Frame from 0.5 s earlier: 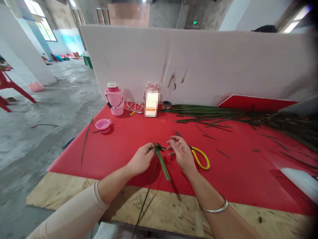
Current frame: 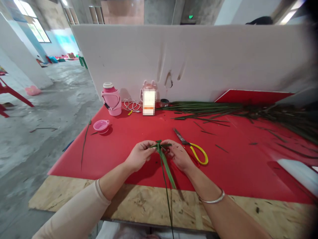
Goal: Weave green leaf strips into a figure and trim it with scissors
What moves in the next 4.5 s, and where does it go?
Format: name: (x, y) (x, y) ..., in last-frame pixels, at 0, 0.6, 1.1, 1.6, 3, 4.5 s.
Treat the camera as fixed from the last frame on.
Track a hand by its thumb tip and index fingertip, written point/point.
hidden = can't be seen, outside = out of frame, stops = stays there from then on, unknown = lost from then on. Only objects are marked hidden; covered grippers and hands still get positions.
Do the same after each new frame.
woven green leaf figure: (159, 147) (158, 145) (148, 135) (148, 137) (151, 138) (153, 140)
scissors with yellow and red handles: (190, 145) (190, 145) (190, 145) (190, 145) (192, 154) (178, 155)
left hand: (158, 146)/(157, 147) (158, 143)/(157, 149) (147, 134)/(145, 137) (147, 135)/(146, 139) (151, 137)/(152, 140) (159, 138)/(161, 146)
right hand: (166, 143)/(162, 146) (158, 148)/(158, 151) (160, 148)/(161, 157) (168, 144)/(162, 154) (189, 155)/(193, 151) (177, 159)/(174, 146)

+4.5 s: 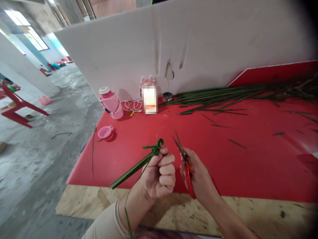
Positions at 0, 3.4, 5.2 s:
woven green leaf figure: (155, 151) (160, 145) (157, 143)
scissors with yellow and red handles: (185, 159) (218, 161) (200, 142)
left hand: (160, 149)/(164, 157) (160, 144)/(152, 150) (156, 143)/(156, 144)
right hand: (184, 164)/(179, 151) (212, 161)/(215, 160) (165, 152)/(170, 162)

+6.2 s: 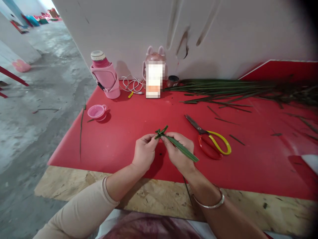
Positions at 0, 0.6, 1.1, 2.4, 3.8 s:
woven green leaf figure: (162, 135) (166, 138) (173, 152) (168, 133) (164, 137)
left hand: (160, 135)/(161, 137) (165, 141)/(165, 141) (168, 157)/(167, 158) (164, 142)/(168, 140) (162, 141)/(158, 144)
right hand: (163, 137)/(162, 137) (167, 140)/(167, 139) (173, 153)/(171, 151) (168, 139)/(174, 129) (183, 130)/(180, 129)

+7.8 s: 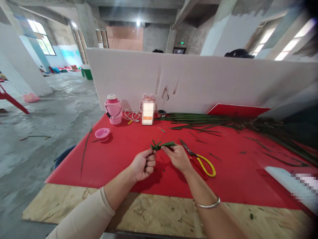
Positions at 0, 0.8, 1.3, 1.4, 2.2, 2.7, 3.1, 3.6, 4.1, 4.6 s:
woven green leaf figure: (158, 147) (155, 146) (160, 156) (161, 156) (165, 164) (154, 148) (155, 148) (156, 150) (153, 145) (153, 147)
left hand: (154, 151)/(151, 154) (154, 147)/(150, 155) (161, 154)/(158, 160) (162, 154)/(158, 161) (166, 161)/(165, 169) (152, 148)/(155, 152) (153, 151)/(157, 150) (157, 154)/(159, 160) (152, 146)/(154, 150) (154, 148)/(152, 156)
right hand: (161, 147)/(158, 148) (189, 140)/(176, 146) (166, 151)/(164, 150) (166, 150)/(163, 150) (163, 158)/(165, 156) (183, 148)/(182, 145) (157, 152)/(156, 148) (160, 149)/(158, 149) (161, 158)/(165, 167) (159, 157)/(155, 147)

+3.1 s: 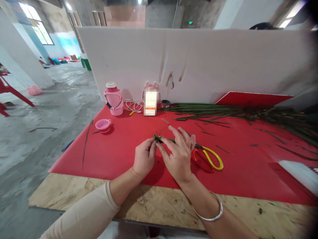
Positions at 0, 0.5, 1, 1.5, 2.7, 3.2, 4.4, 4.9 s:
woven green leaf figure: (158, 139) (160, 142) (156, 137) (156, 138) (170, 151) (167, 148) stops
left hand: (156, 143)/(160, 142) (161, 146)/(162, 152) (154, 137)/(157, 142) (157, 140)/(155, 148) (158, 135)/(157, 134) (168, 141)/(167, 145) (164, 144)/(164, 129) (164, 143)/(164, 133)
right hand: (160, 143)/(159, 139) (164, 141)/(161, 141) (164, 150)/(169, 160) (162, 149)/(158, 139) (180, 142)/(176, 140) (174, 138)/(172, 140) (169, 142)/(168, 146) (168, 142)/(165, 140)

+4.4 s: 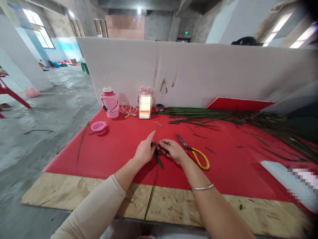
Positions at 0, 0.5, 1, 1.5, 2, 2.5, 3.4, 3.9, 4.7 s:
woven green leaf figure: (157, 152) (158, 150) (156, 147) (150, 142) (149, 141) (152, 140) (151, 138) (150, 140) (154, 147)
left hand: (156, 145)/(156, 131) (155, 144)/(156, 135) (153, 143)/(158, 142) (142, 137)/(144, 137) (137, 136)/(140, 136) (141, 134)/(141, 129) (148, 131)/(149, 135) (148, 132)/(147, 138) (156, 141)/(157, 142)
right hand: (159, 142)/(159, 147) (159, 143)/(157, 141) (157, 142)/(156, 143) (156, 144)/(158, 146) (156, 145)/(157, 147) (157, 144)/(157, 147) (158, 140)/(159, 144) (157, 143)/(160, 151) (158, 141)/(158, 138)

